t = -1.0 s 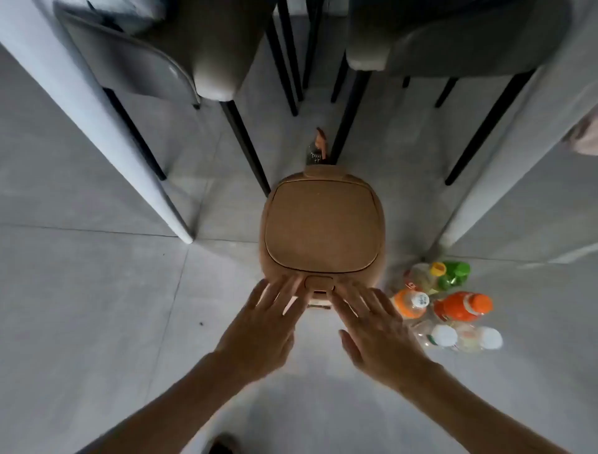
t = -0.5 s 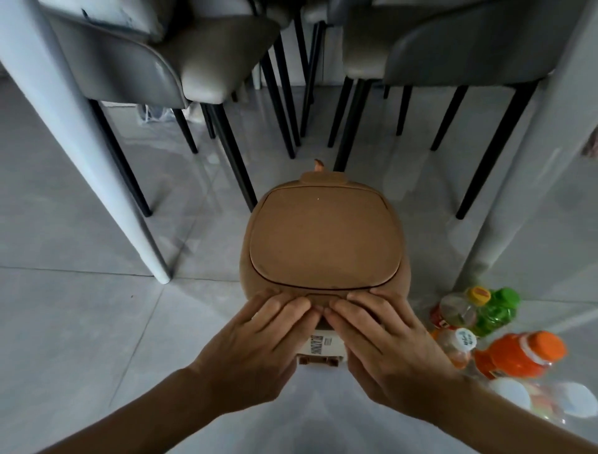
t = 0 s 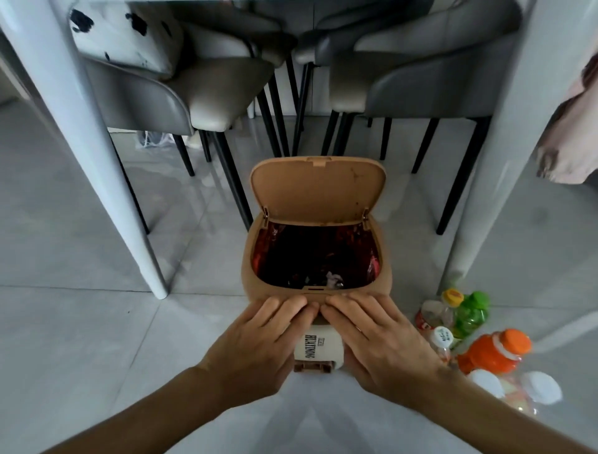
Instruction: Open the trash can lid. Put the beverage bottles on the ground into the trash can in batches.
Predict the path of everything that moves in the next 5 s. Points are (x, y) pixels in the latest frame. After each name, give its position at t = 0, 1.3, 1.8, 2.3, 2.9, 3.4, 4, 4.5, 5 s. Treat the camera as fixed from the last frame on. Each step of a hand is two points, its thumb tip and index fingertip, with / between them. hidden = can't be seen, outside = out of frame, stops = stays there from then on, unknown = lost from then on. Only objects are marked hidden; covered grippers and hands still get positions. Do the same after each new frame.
orange-label bottle with white cap: (437, 343) (439, 224) (302, 241) (300, 256) (295, 252) stops
clear bottle with white and green label: (481, 386) (502, 265) (342, 244) (328, 257) (340, 256) (338, 249) stops
cola bottle with yellow cap: (437, 312) (437, 312) (437, 312) (437, 312) (437, 312) (437, 312) (451, 323) (365, 193) (277, 262)
clear bottle with pale yellow label: (528, 393) (528, 393) (528, 393) (528, 393) (528, 393) (528, 393) (522, 383) (454, 196) (321, 269)
left hand: (294, 344)/(307, 303) (474, 153)/(466, 123) (313, 222)/(314, 205) (295, 240)/(301, 231) (302, 230)/(304, 229) (448, 316)/(460, 299) (476, 298)/(480, 283) (390, 108)/(382, 97) (281, 239)/(285, 226)
right hand: (340, 342)/(324, 306) (505, 206)/(524, 177) (340, 220)/(348, 189) (330, 247)/(325, 236) (358, 234)/(346, 229) (495, 316)/(503, 292) (506, 343)/(514, 321) (502, 151)/(499, 143) (320, 247)/(321, 238)

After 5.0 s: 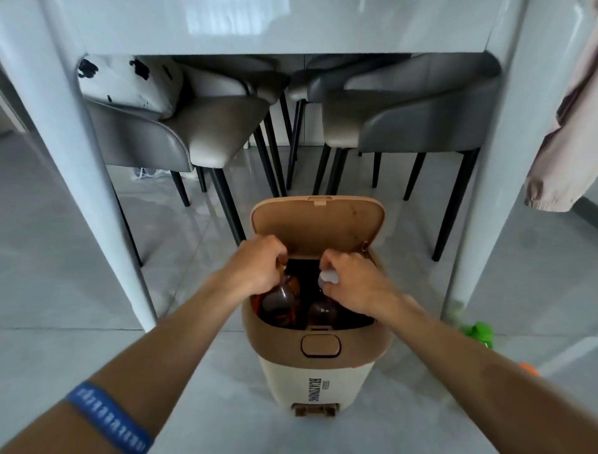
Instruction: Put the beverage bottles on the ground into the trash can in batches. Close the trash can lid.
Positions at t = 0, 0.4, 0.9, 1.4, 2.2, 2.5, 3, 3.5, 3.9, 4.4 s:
brown trash can lid: (318, 224) (318, 224) (318, 224) (318, 224) (318, 224) (318, 224) (318, 224) (318, 224) (320, 237) (317, 281)
clear bottle with pale yellow label: (324, 304) (318, 301) (313, 301) (313, 301) (313, 301) (313, 301) (313, 301) (313, 301) (313, 301) hidden
green tea bottle: (477, 336) (477, 336) (477, 336) (484, 363) (331, 256) (292, 251) (295, 305) (276, 324) (276, 324) hidden
orange bottle with orange cap: (526, 371) (526, 371) (526, 371) (518, 386) (387, 258) (350, 287) (344, 309) (351, 311) (351, 311) hidden
left hand: (282, 275)/(287, 261) (279, 267)/(291, 263) (480, 317)/(482, 307) (475, 347)/(484, 342) (349, 193)/(353, 171) (308, 201)/(307, 177) (301, 309)/(301, 292) (269, 276)/(269, 279) (271, 252)/(267, 220) (283, 334)/(282, 317)
right hand: (322, 283)/(323, 273) (331, 289)/(315, 276) (471, 318)/(469, 308) (505, 372)/(497, 347) (377, 212)/(388, 190) (339, 264)/(342, 241) (341, 303)/(338, 302) (366, 260)/(361, 261) (367, 241)/(374, 208) (337, 339)/(343, 320)

